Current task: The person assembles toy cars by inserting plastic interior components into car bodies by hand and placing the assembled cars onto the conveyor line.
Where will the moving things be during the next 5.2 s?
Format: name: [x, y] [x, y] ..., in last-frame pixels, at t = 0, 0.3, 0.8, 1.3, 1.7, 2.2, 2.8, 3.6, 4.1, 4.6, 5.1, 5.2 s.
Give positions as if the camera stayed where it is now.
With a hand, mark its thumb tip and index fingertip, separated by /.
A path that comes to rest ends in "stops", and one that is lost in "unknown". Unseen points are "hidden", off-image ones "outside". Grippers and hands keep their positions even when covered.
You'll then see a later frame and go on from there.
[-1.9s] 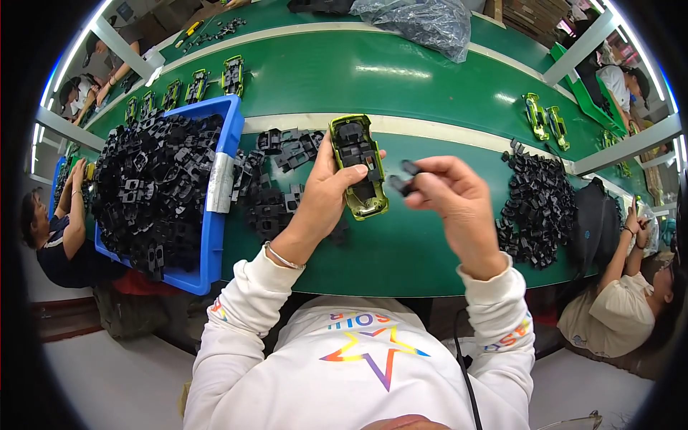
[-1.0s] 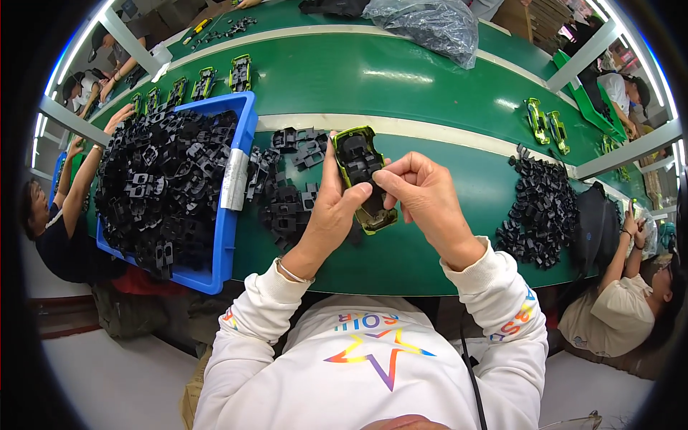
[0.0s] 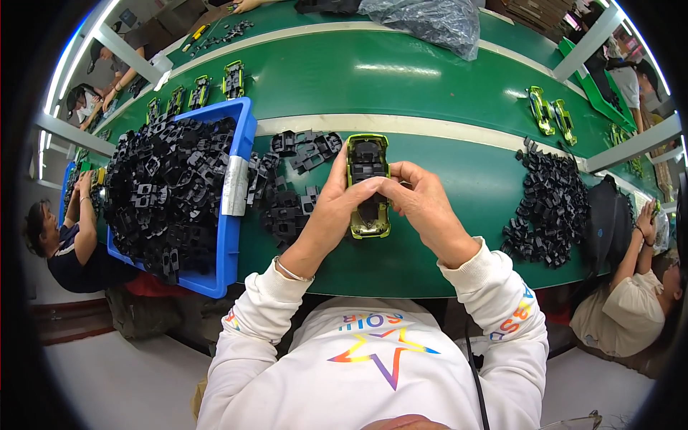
lime green toy car body: [368, 186] [353, 135] [284, 64] [245, 77] stops
lime green toy car body: [540, 111] [540, 111] [540, 111] [540, 111] [540, 111] [530, 101] [357, 153] [304, 209] [338, 171] [316, 202] [310, 194] [311, 193]
black plastic car interior: hidden [349, 223] [349, 223] [349, 223] [349, 223] [349, 223] [349, 223] [399, 187] [443, 180] [339, 199] [331, 189] [330, 188]
left hand: [373, 182]/[362, 143] [361, 122]/[362, 109] [288, 59]/[281, 61] [315, 66]/[299, 51] [294, 208]/[305, 157] [372, 261]/[386, 208] [326, 169]/[348, 149] [278, 184]/[318, 168] [309, 145]/[347, 135] [290, 179]/[332, 166] stops
right hand: [378, 180]/[377, 178] [411, 167]/[401, 150] [440, 203]/[429, 195] [405, 216]/[397, 209] [380, 231]/[377, 214] [524, 113]/[541, 108] [378, 176]/[376, 136] [425, 210]/[415, 192] [464, 185]/[456, 172] [362, 235]/[358, 197] [357, 226]/[351, 195] [352, 223]/[346, 195]

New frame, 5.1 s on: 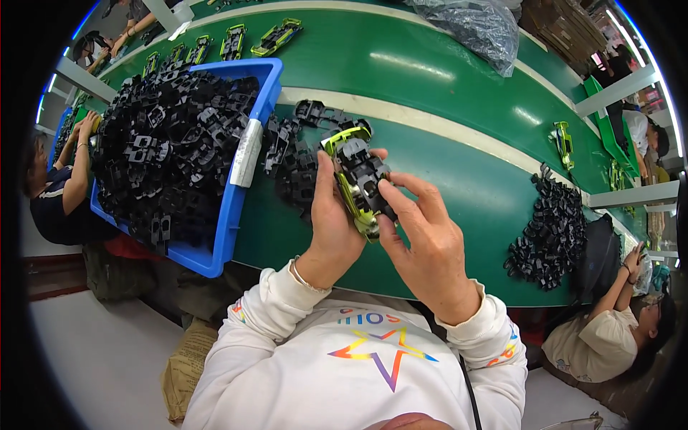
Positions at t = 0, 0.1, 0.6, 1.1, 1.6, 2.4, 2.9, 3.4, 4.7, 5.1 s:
lime green toy car body: [358, 180] [360, 179] [362, 182] [356, 176] [361, 177] [408, 171] [379, 169] [374, 195] [382, 187] [389, 191]
black plastic car interior: [365, 176] [364, 175] [363, 177] [357, 173] [358, 171] [383, 163] [374, 161] [375, 186] [379, 181] [384, 184]
small black plastic dashboard piece: hidden hidden hidden hidden hidden hidden [489, 167] [372, 186] [383, 191] [388, 188]
left hand: [314, 156]/[363, 145] [315, 157]/[366, 146] [315, 159]/[373, 152] [311, 157]/[370, 148] [339, 158]/[375, 152] [393, 147]/[396, 129] [376, 169]/[384, 129] [376, 194]/[385, 151] [376, 191]/[370, 142] [381, 184]/[385, 149]
right hand: [386, 220]/[389, 187] [381, 217]/[384, 185] [376, 224]/[373, 194] [376, 222]/[365, 191] [371, 224]/[365, 193] [536, 180]/[536, 175] [493, 179]/[488, 155] [396, 199]/[382, 183] [394, 181]/[400, 153] [399, 181]/[400, 155]

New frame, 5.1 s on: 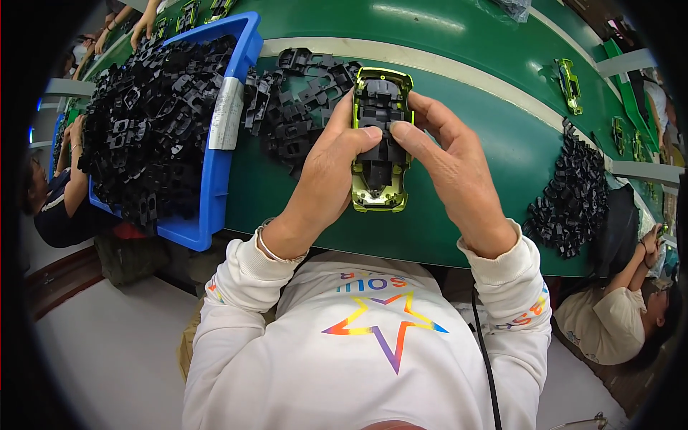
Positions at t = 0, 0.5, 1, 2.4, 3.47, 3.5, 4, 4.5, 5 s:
lime green toy car body: [381, 140] [382, 150] [376, 142] [372, 142] [392, 159] [392, 158] [386, 157] [392, 155] [386, 157]
black plastic car interior: [381, 132] [382, 140] [376, 130] [374, 130] [391, 150] [392, 149] [383, 143] stops
small black plastic dashboard piece: [385, 137] [385, 153] [373, 153] [378, 154] hidden hidden hidden hidden hidden
left hand: [374, 132]/[380, 92] [380, 143]/[375, 97] [363, 142]/[370, 88] [370, 126]/[377, 103] [382, 167]/[367, 102] [382, 168]/[368, 104] [380, 162]/[377, 109] [381, 168]/[376, 108] [376, 174]/[365, 111]
right hand: [397, 128]/[399, 98] [396, 144]/[395, 109] [380, 160]/[398, 100] [367, 172]/[386, 111] [408, 166]/[421, 140] [408, 166]/[421, 141] [394, 160]/[405, 135] [406, 162]/[409, 148] [400, 170]/[394, 149]

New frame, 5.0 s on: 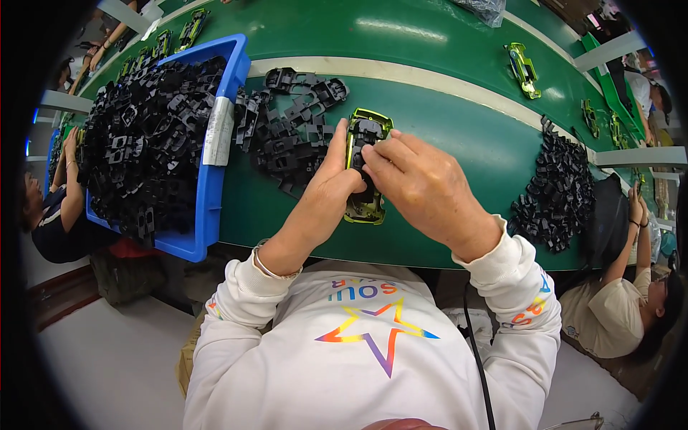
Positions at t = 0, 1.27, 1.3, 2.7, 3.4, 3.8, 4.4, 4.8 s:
lime green toy car body: [367, 166] [369, 141] [370, 140] [369, 149] [357, 134] [359, 143] [360, 137] [361, 135]
black plastic car interior: [364, 157] [363, 125] [364, 124] [367, 139] [353, 127] [355, 133] [357, 128] [359, 126]
small black plastic dashboard piece: hidden hidden hidden hidden [364, 132] [366, 146] [366, 141] [367, 140]
left hand: [357, 181]/[347, 124] [367, 143]/[349, 116] [368, 141]/[351, 116] [369, 140]/[366, 119] [357, 150]/[354, 100] [359, 158]/[351, 108] [354, 143]/[358, 103] [352, 144]/[354, 101]
right hand: [380, 176]/[373, 157] [375, 149]/[364, 133] [376, 146]/[365, 131] [386, 163]/[376, 143] [388, 143]/[373, 120] [387, 152]/[379, 136] [386, 145]/[384, 132] [384, 147]/[383, 138]

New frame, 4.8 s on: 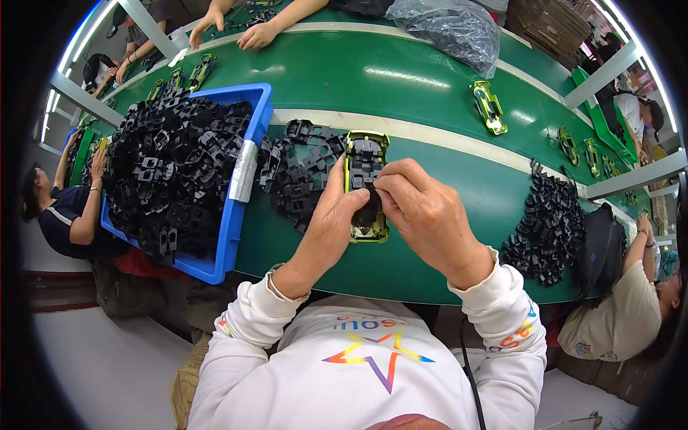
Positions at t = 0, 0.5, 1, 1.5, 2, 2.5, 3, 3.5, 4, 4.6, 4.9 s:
lime green toy car body: [367, 186] [361, 180] [363, 180] [367, 190] [359, 181] [356, 181] [350, 181] [325, 170] [187, 176] [104, 221] [93, 250]
black plastic car interior: [365, 178] [361, 171] [363, 170] [368, 180] [360, 177] [357, 176] [351, 176] [322, 162] [183, 172] [102, 219] [91, 248]
small black plastic dashboard piece: [372, 190] hidden hidden hidden [357, 194] [354, 191] [354, 190] hidden hidden hidden hidden
left hand: [359, 193]/[362, 156] [363, 182]/[354, 146] [365, 179]/[355, 148] [369, 196]/[359, 160] [335, 172]/[347, 147] [335, 183]/[346, 157] [339, 186]/[344, 158] [341, 169]/[332, 144] [223, 151]/[228, 136] [108, 219]/[108, 208] [91, 251]/[92, 246]
right hand: [385, 197]/[385, 189] [380, 178]/[374, 150] [376, 173]/[368, 158] [371, 183]/[368, 165] [382, 181]/[374, 163] [378, 193]/[380, 177] [372, 186]/[377, 164] [351, 164]/[356, 134] [305, 178]/[297, 155] [309, 189]/[300, 177] [291, 195]/[286, 185]

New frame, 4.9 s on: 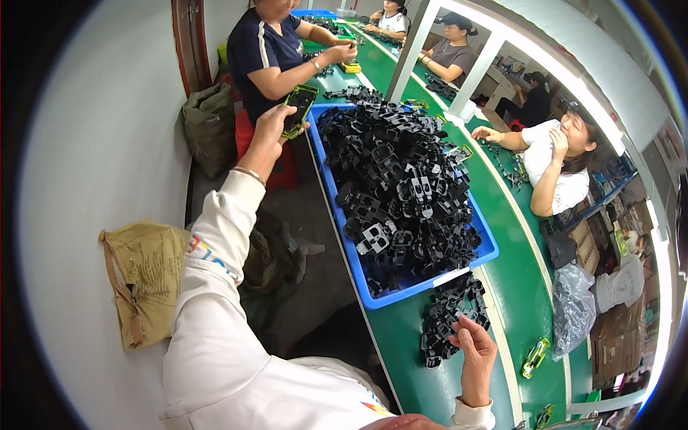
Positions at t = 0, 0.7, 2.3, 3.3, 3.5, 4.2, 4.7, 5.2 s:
lime green toy car body: [297, 112] [377, 168] [491, 242] [514, 253] stops
black plastic car interior: [298, 109] [380, 167] [492, 241] [514, 251] [514, 251] [514, 251] hidden hidden
lime green toy car body: [534, 357] [534, 357] [534, 357] [409, 370] [396, 358] [426, 368] [436, 369] [441, 369]
black plastic car interior: hidden hidden [472, 318] [472, 318] [472, 318] [484, 401] [476, 388] [483, 387]
left hand: [293, 107]/[297, 108] [374, 160]/[381, 166] [485, 227]/[485, 226] [447, 363]/[452, 367] [428, 348]/[436, 357] [464, 364]/[465, 365] [470, 357]/[475, 363] [466, 354]/[474, 361]
right hand: [464, 329]/[461, 318] [418, 178]/[412, 141] [500, 408]/[504, 399] [472, 383]/[482, 371] [469, 346]/[483, 331] [497, 402]/[495, 383] [475, 396]/[493, 390] [483, 394]/[490, 395]

